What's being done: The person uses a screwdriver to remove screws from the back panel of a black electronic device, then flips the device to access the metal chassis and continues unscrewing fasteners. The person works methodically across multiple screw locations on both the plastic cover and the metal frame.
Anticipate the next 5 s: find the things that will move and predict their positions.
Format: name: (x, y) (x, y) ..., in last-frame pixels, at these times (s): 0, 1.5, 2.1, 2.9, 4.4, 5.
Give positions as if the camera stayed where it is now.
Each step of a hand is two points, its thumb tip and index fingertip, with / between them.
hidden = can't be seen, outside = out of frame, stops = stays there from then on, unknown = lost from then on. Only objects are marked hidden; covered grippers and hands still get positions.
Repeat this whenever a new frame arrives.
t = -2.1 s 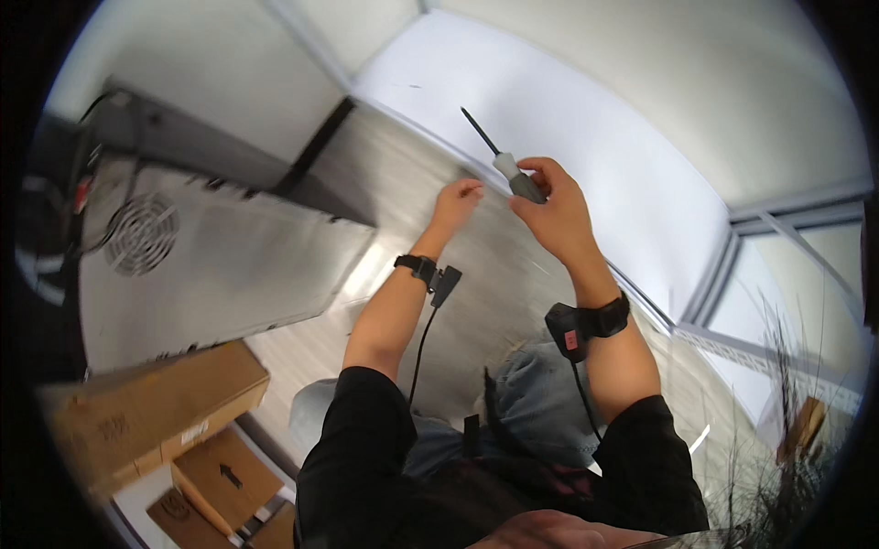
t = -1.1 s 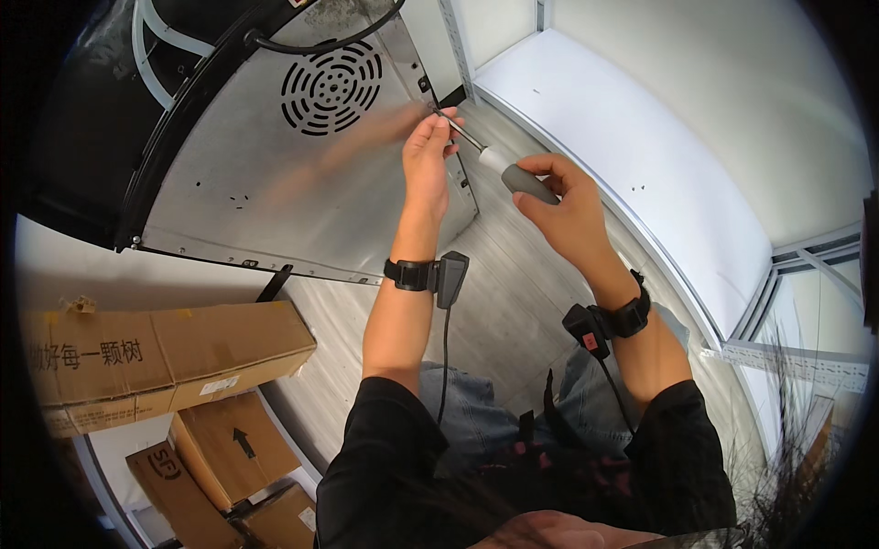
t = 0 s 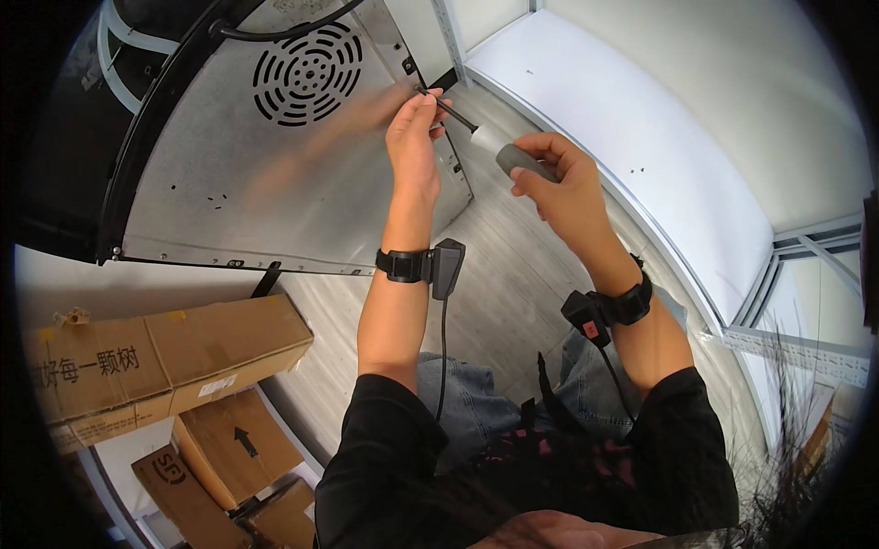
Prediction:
left hand: (426, 99)/(439, 93) (444, 94)/(459, 116) (452, 95)/(465, 116) stops

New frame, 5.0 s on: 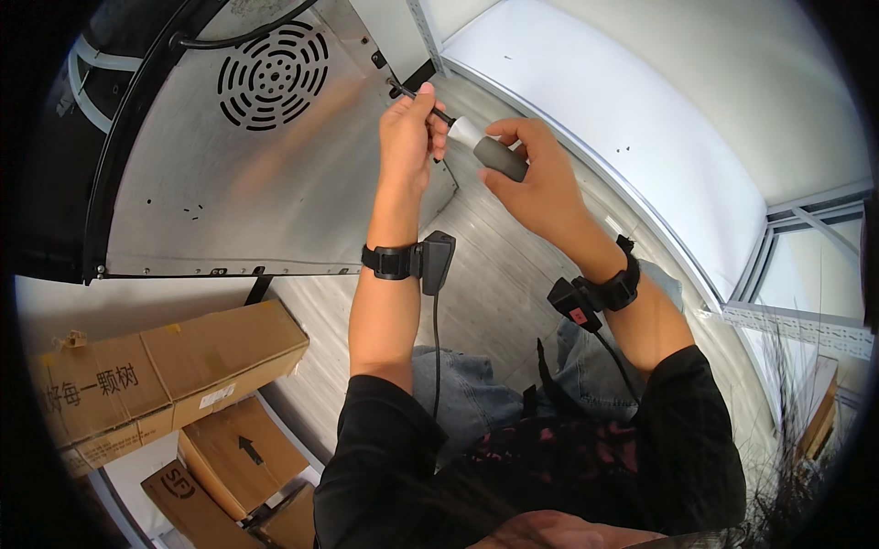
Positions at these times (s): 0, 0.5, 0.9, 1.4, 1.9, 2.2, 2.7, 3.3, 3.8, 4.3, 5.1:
gray-handled screwdriver: (464, 132) (462, 133) (466, 132) (468, 142) (517, 140) (579, 151) (661, 140) (618, 117) (502, 156) (498, 153) (492, 150)
small dark screw: (389, 81) (388, 82) (393, 80) (389, 83) (459, 96) (543, 112) hidden hidden (624, 148) stops
left hand: (425, 85)/(439, 106) (420, 86)/(437, 104) (426, 85)/(438, 103) (391, 87)/(419, 82) (440, 93)/(457, 93) (518, 111)/(529, 113) (598, 145)/(598, 143) (563, 136)/(566, 135) (448, 132)/(464, 119) (439, 114)/(457, 113) (438, 114)/(451, 120)
right hand: (492, 166)/(496, 132) (490, 167)/(493, 136) (492, 178)/(495, 138) (496, 186)/(497, 146) (546, 174)/(549, 145) (606, 175)/(608, 153) (668, 163)/(671, 152) (628, 141)/(628, 128) (538, 177)/(533, 155) (526, 180)/(525, 161) (520, 176)/(519, 153)

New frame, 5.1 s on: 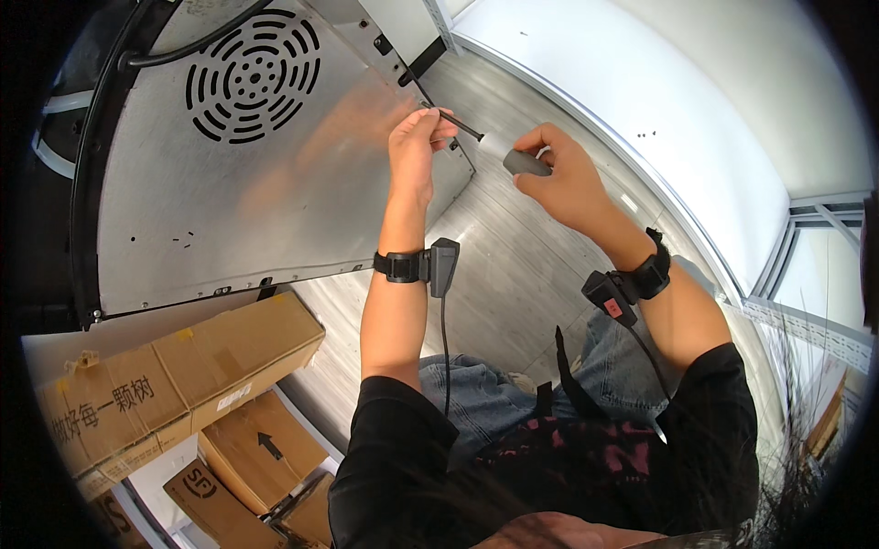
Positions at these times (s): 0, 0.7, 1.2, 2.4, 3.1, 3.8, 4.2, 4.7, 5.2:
gray-handled screwdriver: (493, 147) (484, 160) (488, 155) (482, 163) (480, 162) (480, 168) (484, 166) (493, 170) (583, 158)
small dark screw: (423, 103) (422, 103) (423, 101) (420, 101) (420, 102) (423, 101) (423, 100) (428, 100) (522, 113)
left hand: (433, 110)/(449, 115) (437, 108)/(447, 116) (439, 105)/(452, 113) (439, 104)/(450, 112) (438, 105)/(448, 113) (439, 105)/(451, 110) (438, 106)/(452, 108) (436, 106)/(453, 104) (522, 108)/(533, 106)
right hand: (523, 177)/(522, 151) (503, 193)/(502, 169) (506, 197)/(506, 163) (504, 215)/(498, 173) (500, 218)/(498, 175) (499, 223)/(494, 186) (502, 213)/(501, 174) (512, 213)/(508, 177) (609, 196)/(601, 170)

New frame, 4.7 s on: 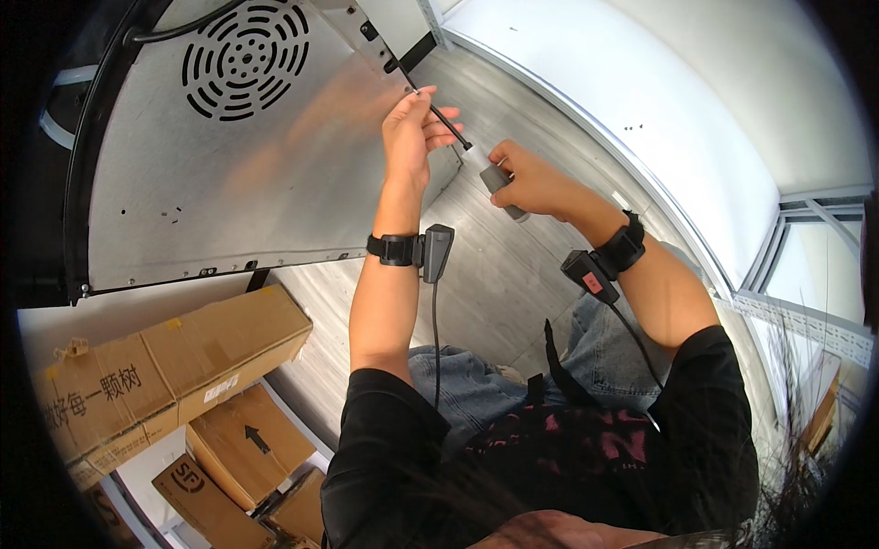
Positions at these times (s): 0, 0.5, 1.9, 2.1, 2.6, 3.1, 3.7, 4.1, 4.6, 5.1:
gray-handled screwdriver: (477, 158) (568, 147) (634, 115) (563, 119) (496, 168) (489, 168) (487, 167) (486, 165) (486, 164) (486, 171)
small dark screw: (415, 91) (512, 103) hidden hidden hidden hidden hidden hidden hidden hidden
left hand: (421, 96)/(438, 94) (507, 99)/(518, 97) (582, 122)/(584, 119) (512, 106)/(525, 102) (443, 142)/(458, 135) (440, 131)/(451, 126) (440, 130)/(450, 124) (438, 131)/(448, 124) (444, 127)/(449, 126) (446, 129)/(451, 131)
right hand: (495, 200)/(492, 165) (593, 184)/(586, 160) (660, 143)/(650, 124) (593, 143)/(583, 124) (520, 192)/(514, 176) (503, 196)/(507, 184) (504, 192)/(506, 184) (505, 187)/(504, 188) (502, 195)/(506, 178) (507, 212)/(507, 186)

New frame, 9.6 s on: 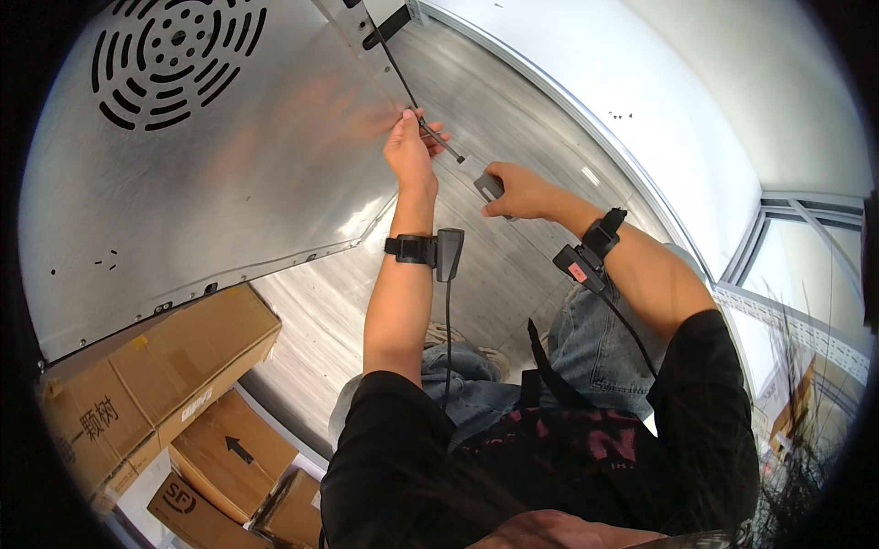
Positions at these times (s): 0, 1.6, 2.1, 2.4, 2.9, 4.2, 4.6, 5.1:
gray-handled screwdriver: (470, 169) (574, 133) (464, 165) (441, 181) (424, 187) stops
left hand: (409, 113)/(423, 112) (532, 111)/(530, 107) (407, 137)/(423, 131) (395, 152)/(407, 147) (385, 154)/(392, 148) (391, 152)/(392, 149) stops
right hand: (484, 211)/(489, 186) (581, 167)/(586, 159) (478, 190)/(481, 177) (449, 202)/(454, 194) (438, 195)/(440, 201) (433, 199)/(438, 200) (437, 210)/(441, 197) (438, 205)/(445, 192)

